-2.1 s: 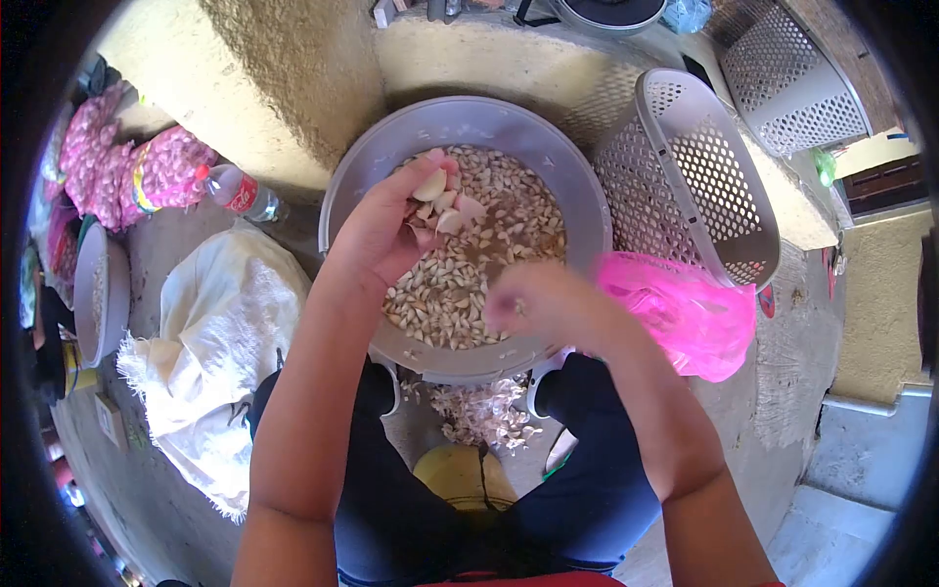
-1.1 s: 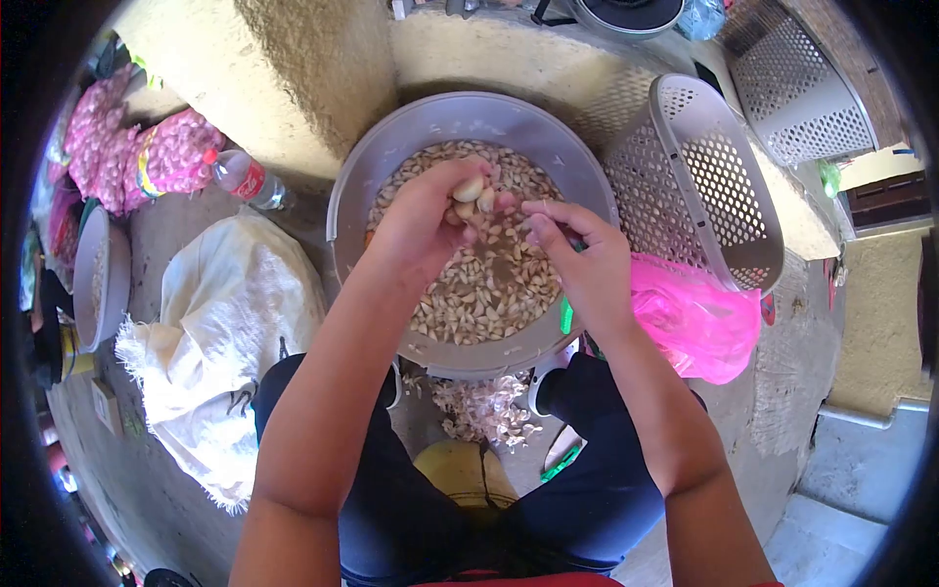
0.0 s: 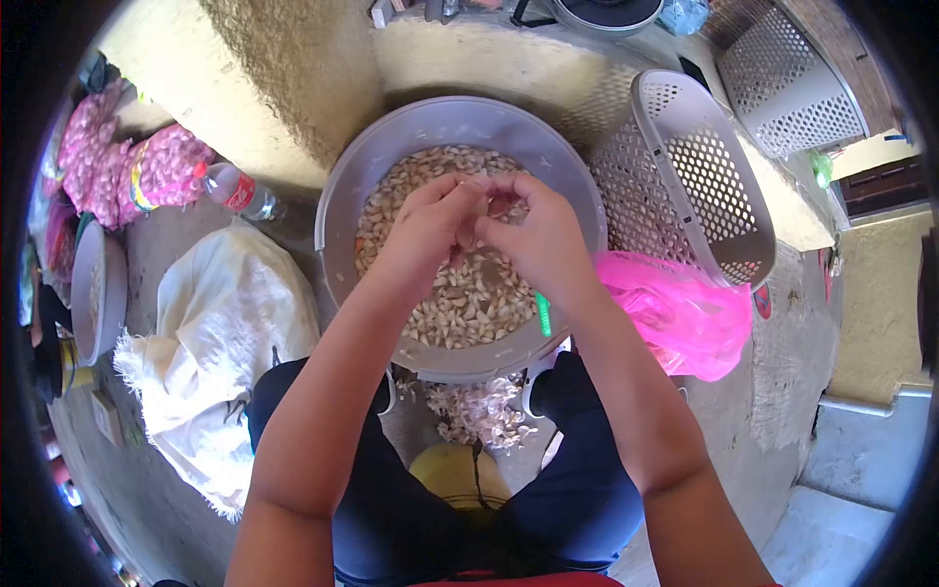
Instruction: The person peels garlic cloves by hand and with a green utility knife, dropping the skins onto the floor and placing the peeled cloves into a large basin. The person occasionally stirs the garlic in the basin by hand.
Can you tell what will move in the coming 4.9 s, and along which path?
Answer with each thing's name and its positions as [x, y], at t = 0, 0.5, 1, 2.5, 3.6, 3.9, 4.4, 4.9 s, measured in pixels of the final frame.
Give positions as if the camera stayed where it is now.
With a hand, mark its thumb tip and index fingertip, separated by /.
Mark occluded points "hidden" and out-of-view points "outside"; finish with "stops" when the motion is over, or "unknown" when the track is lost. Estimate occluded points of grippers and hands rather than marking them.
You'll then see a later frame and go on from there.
green utility knife: [540, 298] [558, 261] hidden [543, 278] [549, 261] [560, 254] [594, 217] [601, 185]
handful of garlic cloves: [461, 235] [475, 230] [472, 234] [448, 194] [461, 227] [462, 233] [490, 277] [486, 268]
large pale garlic clove: [472, 178] [502, 174] [497, 182] [503, 179] [498, 185] [496, 186] [530, 246] [533, 239]
left hand: [477, 180]/[488, 193] [480, 174]/[496, 200] [486, 179]/[498, 205] [487, 191]/[479, 178] [493, 191]/[494, 198] [485, 180]/[499, 201] [520, 232]/[527, 258] [532, 241]/[525, 250]
right hand: [473, 218]/[488, 193] [514, 181]/[516, 158] [521, 184]/[525, 174] [513, 177]/[507, 182] [503, 200]/[498, 174] [577, 143]/[560, 129] [662, 127]/[656, 133] [650, 114]/[584, 115]

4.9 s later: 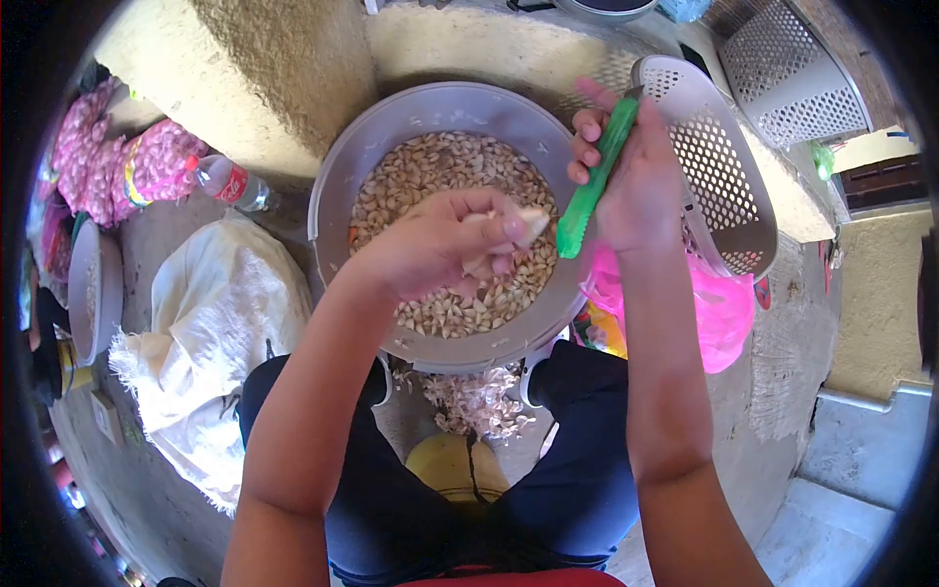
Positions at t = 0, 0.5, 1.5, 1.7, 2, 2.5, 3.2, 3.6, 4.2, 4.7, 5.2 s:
green utility knife: [602, 169] [566, 211] [549, 186] [544, 188] [531, 204] [553, 195] [551, 190] [554, 199] [552, 203] stops
handful of garlic cloves: [480, 257] [441, 176] stops
large pale garlic clove: [530, 226] [495, 173] [496, 173] [495, 171] [487, 162] [492, 162] stops
left hand: [529, 227]/[521, 237] [498, 196]/[484, 160] [495, 198]/[479, 166] [487, 194]/[478, 162] [482, 186]/[468, 159] [498, 181]/[479, 154] [504, 186]/[484, 160] stops
right hand: [653, 96]/[583, 96] [524, 167]/[517, 166] [514, 191]/[520, 189] [508, 195]/[517, 194] [497, 203]/[512, 196] [512, 180]/[519, 167] [505, 182]/[513, 181] [511, 177]/[518, 172] [506, 184]/[511, 182] stops

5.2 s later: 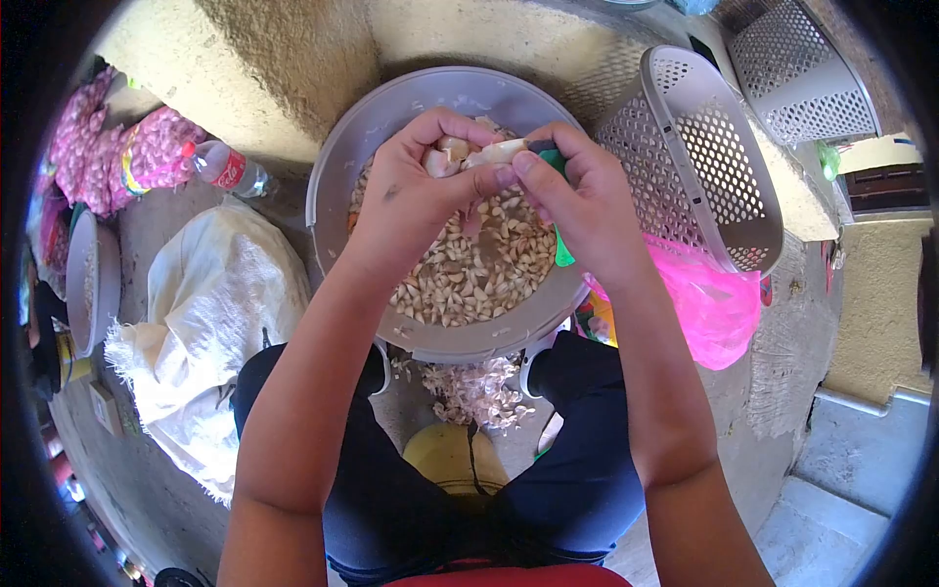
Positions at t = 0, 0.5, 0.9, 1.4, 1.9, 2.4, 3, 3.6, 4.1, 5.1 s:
green utility knife: [559, 195] [556, 200] [547, 177] [558, 170] [571, 212] [549, 180] [568, 207] [568, 224] [552, 237] [637, 214]
large pale garlic clove: [502, 151] [501, 153] [498, 151] [494, 147] [512, 151] [498, 153] [512, 142] [519, 141] [513, 148] hidden
left hand: [509, 169]/[491, 146] [507, 171]/[493, 148] [497, 170]/[485, 149] [498, 168]/[484, 148] [507, 162]/[497, 154] [491, 153]/[484, 156] [506, 159]/[495, 154] [482, 142]/[477, 139] [484, 155]/[480, 156] [498, 179]/[485, 172]
right hand: [513, 164]/[517, 163] [512, 165]/[513, 167] [507, 174]/[516, 176] [518, 164]/[529, 159] [520, 161]/[524, 148] [507, 170]/[513, 148] [521, 153]/[530, 144] [538, 140]/[529, 138] [514, 152]/[507, 151] [646, 112]/[625, 111]

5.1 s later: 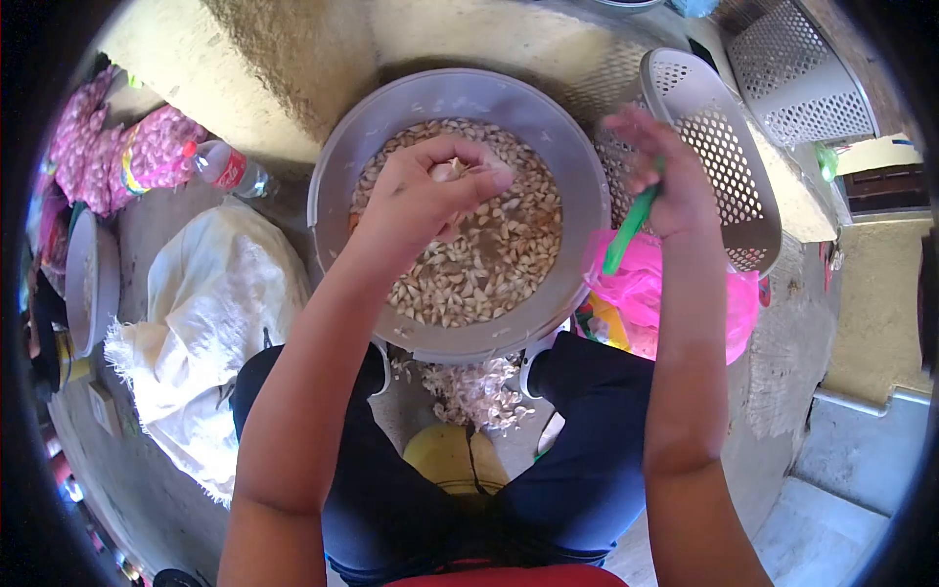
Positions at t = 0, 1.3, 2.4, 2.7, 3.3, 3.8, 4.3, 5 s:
green utility knife: [637, 214] [551, 207] [549, 227] [568, 233] [564, 221] [542, 242] [546, 238] [555, 231]
handful of garlic cloves: [449, 170] [435, 179] [465, 196] [459, 196] [446, 150] [433, 153] [437, 161] [438, 175]
pale garlic clove: hidden [449, 153] [495, 178] [519, 148] [506, 147] [495, 154] [494, 152] [513, 146]
left hand: [501, 179]/[488, 172] [426, 101]/[469, 131] [461, 127]/[493, 166] [476, 136]/[496, 148] [488, 147]/[486, 142] [473, 147]/[471, 150] [477, 154]/[478, 162] [487, 168]/[483, 174]
right hand: [647, 114]/[625, 113] [511, 212]/[513, 201] [498, 183]/[511, 171] [537, 152]/[534, 151] [523, 161]/[535, 155] [508, 166]/[501, 159] [496, 166]/[501, 160] [532, 140]/[524, 137]

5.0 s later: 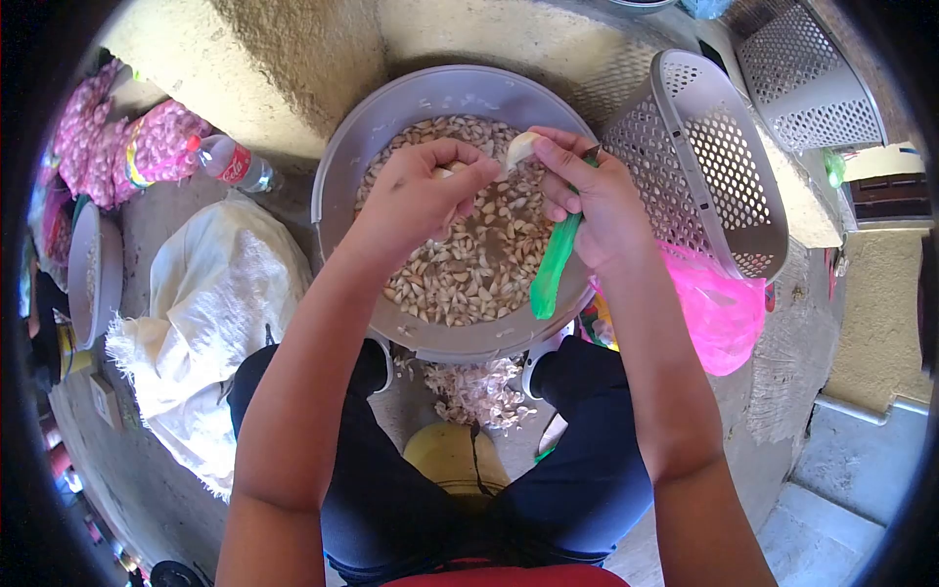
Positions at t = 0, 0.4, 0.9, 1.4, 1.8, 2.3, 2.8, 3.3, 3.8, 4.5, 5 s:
green utility knife: [563, 235] [552, 243] [549, 266] [559, 254] [619, 235] [642, 239] [571, 221] [544, 364] [549, 261] [559, 248] [524, 215]
handful of garlic cloves: [445, 175] [453, 175] [463, 189] [461, 183] [453, 196] [442, 212] [429, 183] [433, 180] [454, 191] [455, 202] [449, 203]
pale garlic clove: [522, 147] [507, 154] [508, 177] [508, 173] [572, 159] hidden hidden hidden hidden hidden hidden
small whitish garlic clove: hidden hidden hidden hidden hidden hidden hidden [425, 161] [473, 183] [486, 159] [487, 161]
papery garlic skin: hidden hidden hidden hidden [473, 145] [500, 153] [509, 190] hidden hidden hidden hidden
left hand: [495, 169]/[490, 175] [505, 180]/[492, 185] [503, 202]/[490, 201] [499, 196]/[482, 201] [469, 157]/[461, 171] [485, 165]/[481, 183] [445, 127]/[468, 149] [426, 123]/[469, 138] [448, 146]/[475, 161] [479, 139]/[487, 163] [475, 140]/[480, 164]
right hand: [542, 141]/[533, 138] [524, 150]/[516, 145] [529, 163]/[515, 173] [506, 180]/[500, 178] [577, 169]/[565, 162] [637, 137]/[625, 115] [516, 200]/[516, 191] [479, 412]/[477, 406] [481, 189]/[487, 192] [536, 158]/[529, 153] [508, 179]/[497, 174]

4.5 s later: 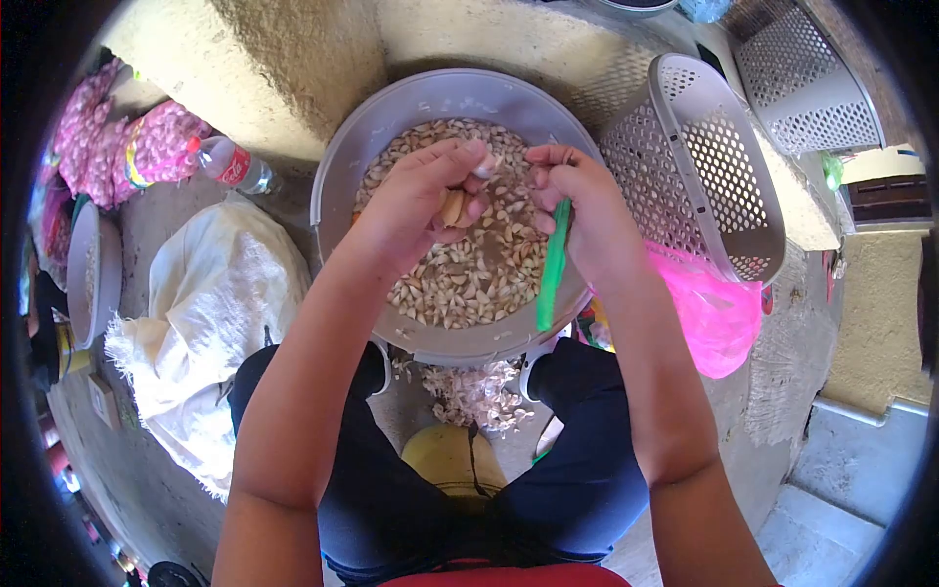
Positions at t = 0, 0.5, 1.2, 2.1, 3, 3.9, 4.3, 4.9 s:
green utility knife: [556, 252] [522, 220] [539, 197] [527, 195] [521, 208] [532, 342] [542, 191] [532, 205]
handful of garlic cloves: [453, 207] [448, 207] [451, 217] [448, 226] [438, 206] [433, 197] [436, 198] [445, 199]
small whitish garlic clove: [484, 164] [485, 166] [491, 173] [490, 177] [467, 155] [464, 151] [469, 154] [475, 158]
left hand: [477, 144]/[486, 168] [474, 145]/[478, 169] [481, 147]/[491, 178] [480, 152]/[487, 187] [450, 128]/[476, 160] [445, 129]/[483, 147] [449, 132]/[486, 153] [451, 143]/[483, 156]
right hand: [533, 163]/[527, 157] [506, 184]/[495, 179] [485, 208]/[502, 189] [475, 201]/[509, 198] [468, 219]/[504, 209] [477, 365]/[475, 352] [527, 171]/[520, 147] [495, 208]/[499, 145]

